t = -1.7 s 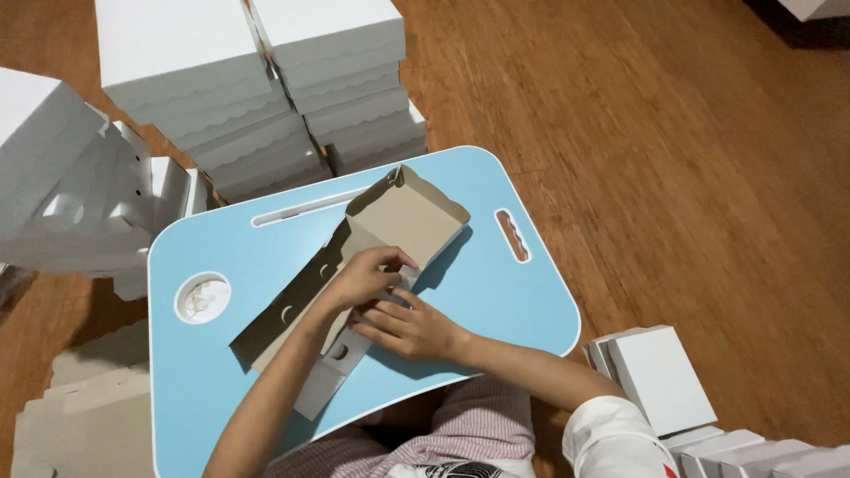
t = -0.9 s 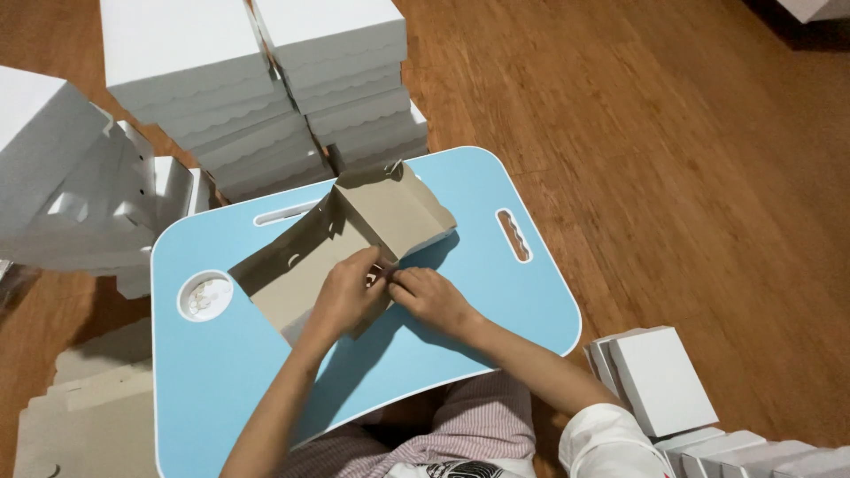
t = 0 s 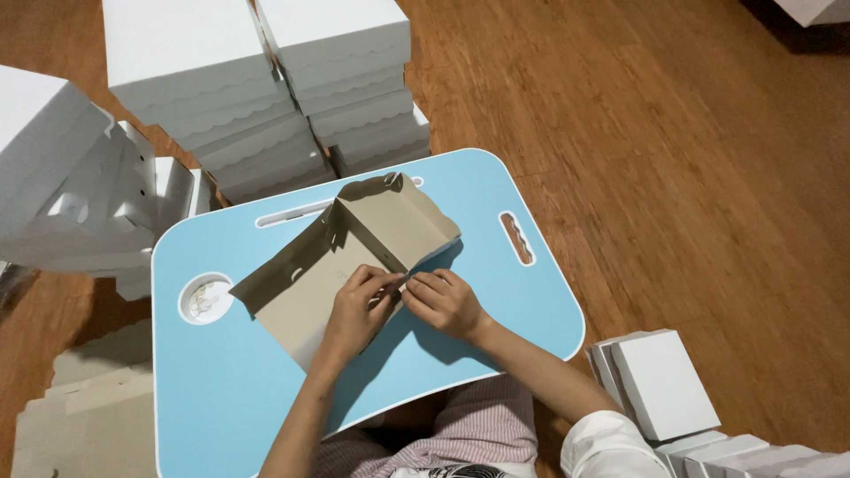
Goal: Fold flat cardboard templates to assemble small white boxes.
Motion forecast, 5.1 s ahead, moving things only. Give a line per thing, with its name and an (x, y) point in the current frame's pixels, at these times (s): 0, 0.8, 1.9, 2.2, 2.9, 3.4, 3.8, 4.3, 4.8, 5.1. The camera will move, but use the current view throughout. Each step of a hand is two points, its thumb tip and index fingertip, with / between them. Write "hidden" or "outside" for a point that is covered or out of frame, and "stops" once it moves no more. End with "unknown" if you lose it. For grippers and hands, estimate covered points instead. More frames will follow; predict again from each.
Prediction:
white cardboard box with brown inside: (351, 258) (354, 261) (382, 250) (386, 250) (396, 246) (397, 246) (397, 252) (392, 257) (402, 269) (398, 263)
left hand: (393, 294)/(403, 274) (389, 304)/(390, 282) (351, 340)/(355, 321) (376, 328)/(381, 305) (372, 332)/(388, 310) (378, 335)/(393, 310) (371, 338)/(384, 314) (380, 350)/(377, 329) (329, 305)/(324, 269) (345, 326)/(342, 305)
right hand: (400, 290)/(402, 294) (403, 286)/(399, 286) (392, 318)/(379, 317) (388, 331)/(391, 331) (387, 327)/(394, 330) (389, 328)/(393, 330) (394, 329)/(396, 328) (394, 325)/(399, 331) (429, 339)/(415, 352) (478, 299)/(463, 311)

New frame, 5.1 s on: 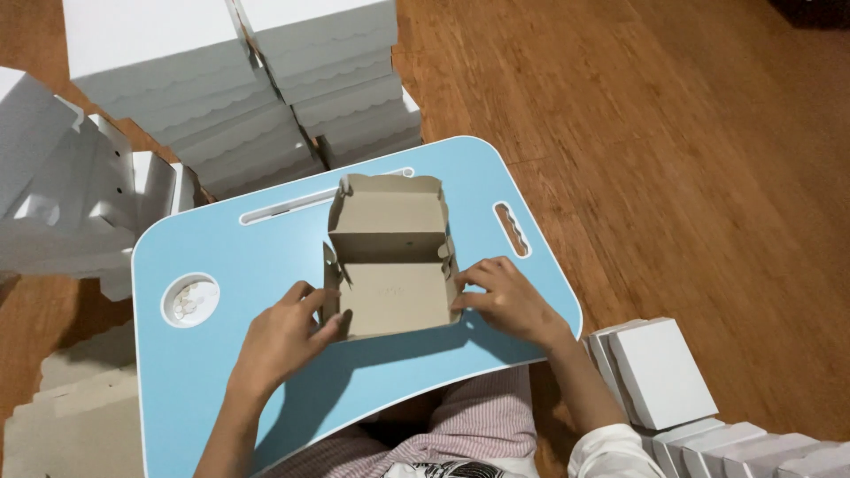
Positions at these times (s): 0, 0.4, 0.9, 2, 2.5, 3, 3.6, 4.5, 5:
white cardboard box with brown inside: (390, 258) (395, 257) (403, 267) (381, 266) (376, 276) (376, 278) (376, 278) (373, 280) (372, 283)
left hand: (337, 324)/(334, 302) (365, 352)/(355, 338) (381, 344)/(382, 341) (440, 380)/(433, 348) (454, 323)/(444, 307) (453, 320)/(454, 316) (454, 324)/(460, 319) (451, 323)/(456, 323) (444, 330)/(449, 333)
right hand: (474, 292)/(459, 305) (503, 295)/(462, 273) (439, 365)/(433, 362) (440, 375)/(435, 350) (462, 339)/(465, 326) (462, 332)/(465, 337) (462, 328)/(464, 336) (462, 323)/(463, 329) (458, 331)/(458, 335)

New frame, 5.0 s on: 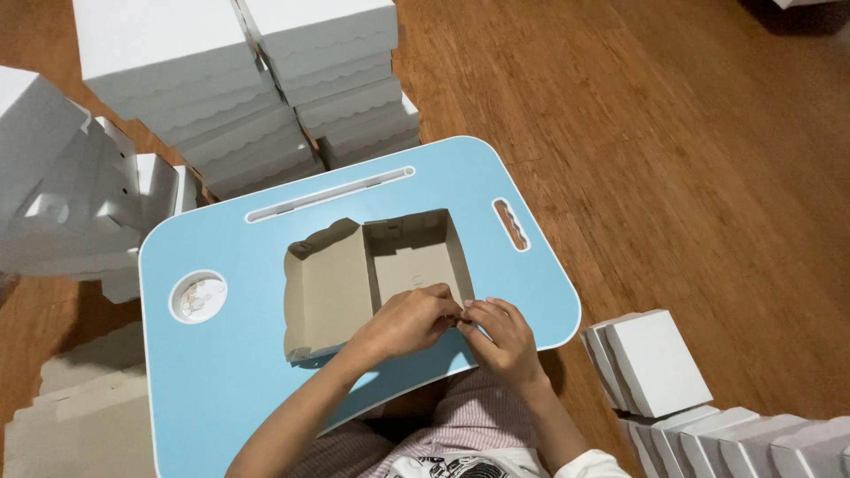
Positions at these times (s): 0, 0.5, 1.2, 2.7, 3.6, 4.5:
white cardboard box with brown inside: (376, 279) (380, 273) (398, 263) stops
left hand: (447, 323)/(452, 326) (390, 341)/(402, 301) (425, 311)/(433, 313) (428, 321)/(442, 311) (416, 314)/(435, 305) (415, 312)/(428, 301)
right hand: (461, 324)/(461, 328) (486, 313)/(467, 306) (431, 332)/(435, 339) (431, 326)/(433, 332) (431, 321)/(439, 331) (430, 314)/(436, 327)

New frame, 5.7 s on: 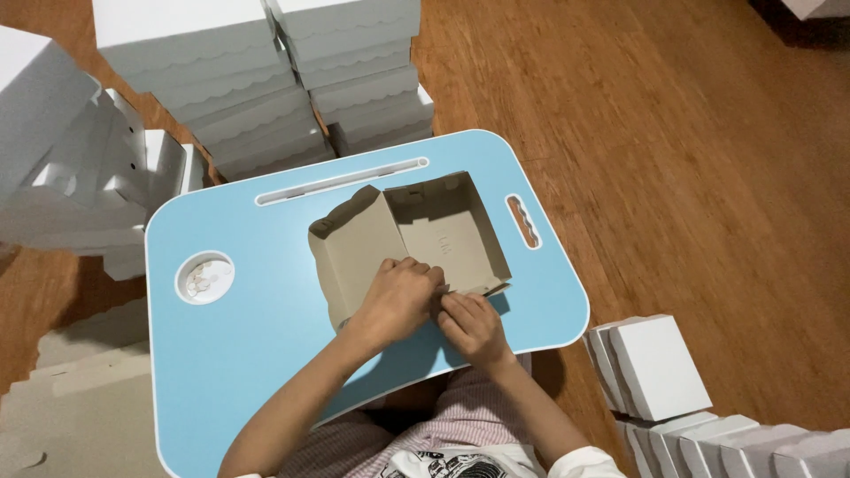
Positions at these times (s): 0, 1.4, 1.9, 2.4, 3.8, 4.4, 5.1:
white cardboard box with brown inside: (406, 247) (407, 249) (407, 248) (407, 252) (410, 241) (407, 249) (450, 254)
left hand: (422, 296)/(438, 285) (430, 295)/(438, 289) (436, 295)/(438, 289) (430, 309)/(440, 300) (423, 307)/(431, 304) (413, 311)/(431, 305) (361, 234)/(365, 224)
right hand: (434, 309)/(440, 318) (434, 312)/(430, 316) (444, 303)/(439, 308) (436, 308)/(437, 316) (443, 307)/(445, 300) (435, 301)/(451, 275) (457, 325)/(458, 277)

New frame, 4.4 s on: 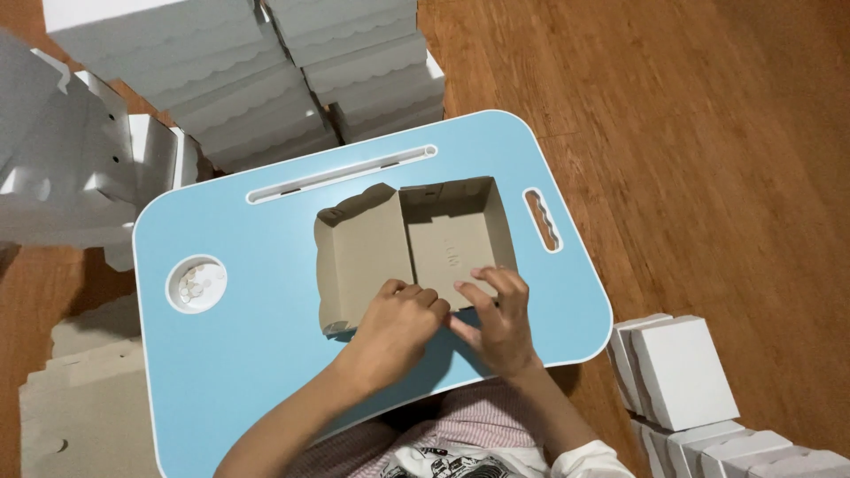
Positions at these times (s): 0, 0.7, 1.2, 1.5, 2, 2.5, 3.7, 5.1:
white cardboard box with brown inside: (412, 252) (457, 267) (449, 267) (424, 262) (417, 209) (421, 203) (441, 213) (436, 213)
left hand: (417, 320)/(437, 314) (360, 239)/(365, 227) (393, 204)/(407, 201) (362, 183)/(360, 172) (352, 227)/(348, 180) (380, 225)/(342, 176) (372, 276)/(386, 270) (391, 294)/(395, 253)
right hand: (441, 309)/(459, 285) (463, 344)/(465, 294) (530, 203)/(519, 188) (499, 215)/(506, 170) (468, 162)/(442, 117) (420, 233)/(412, 222) (409, 303)/(420, 294) (401, 282)/(396, 247)

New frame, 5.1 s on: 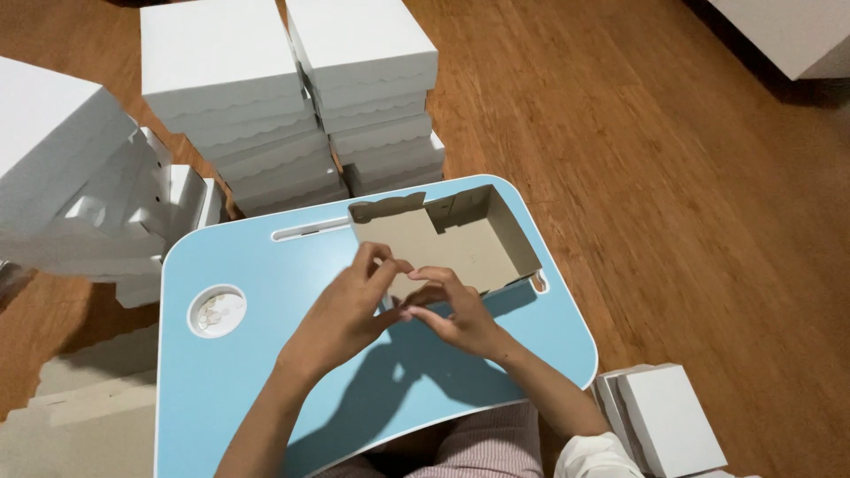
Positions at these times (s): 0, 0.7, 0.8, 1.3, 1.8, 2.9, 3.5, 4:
white cardboard box with brown inside: (444, 247) (436, 265) (437, 268) (424, 260) (433, 259) (435, 264) (426, 282) (434, 288)
left hand: (403, 316)/(409, 278) (397, 296)/(371, 229) (395, 296)/(362, 237) (365, 240)/(343, 196) (374, 237)/(364, 201) (361, 242)/(369, 214) (363, 340)/(386, 319) (410, 365)/(386, 319)
right hand: (410, 309)/(408, 276) (483, 230)/(529, 179) (482, 224)/(525, 171) (475, 237)/(491, 193) (493, 219)/(503, 197) (510, 234)/(503, 203) (497, 319)/(471, 299) (474, 349)/(482, 304)

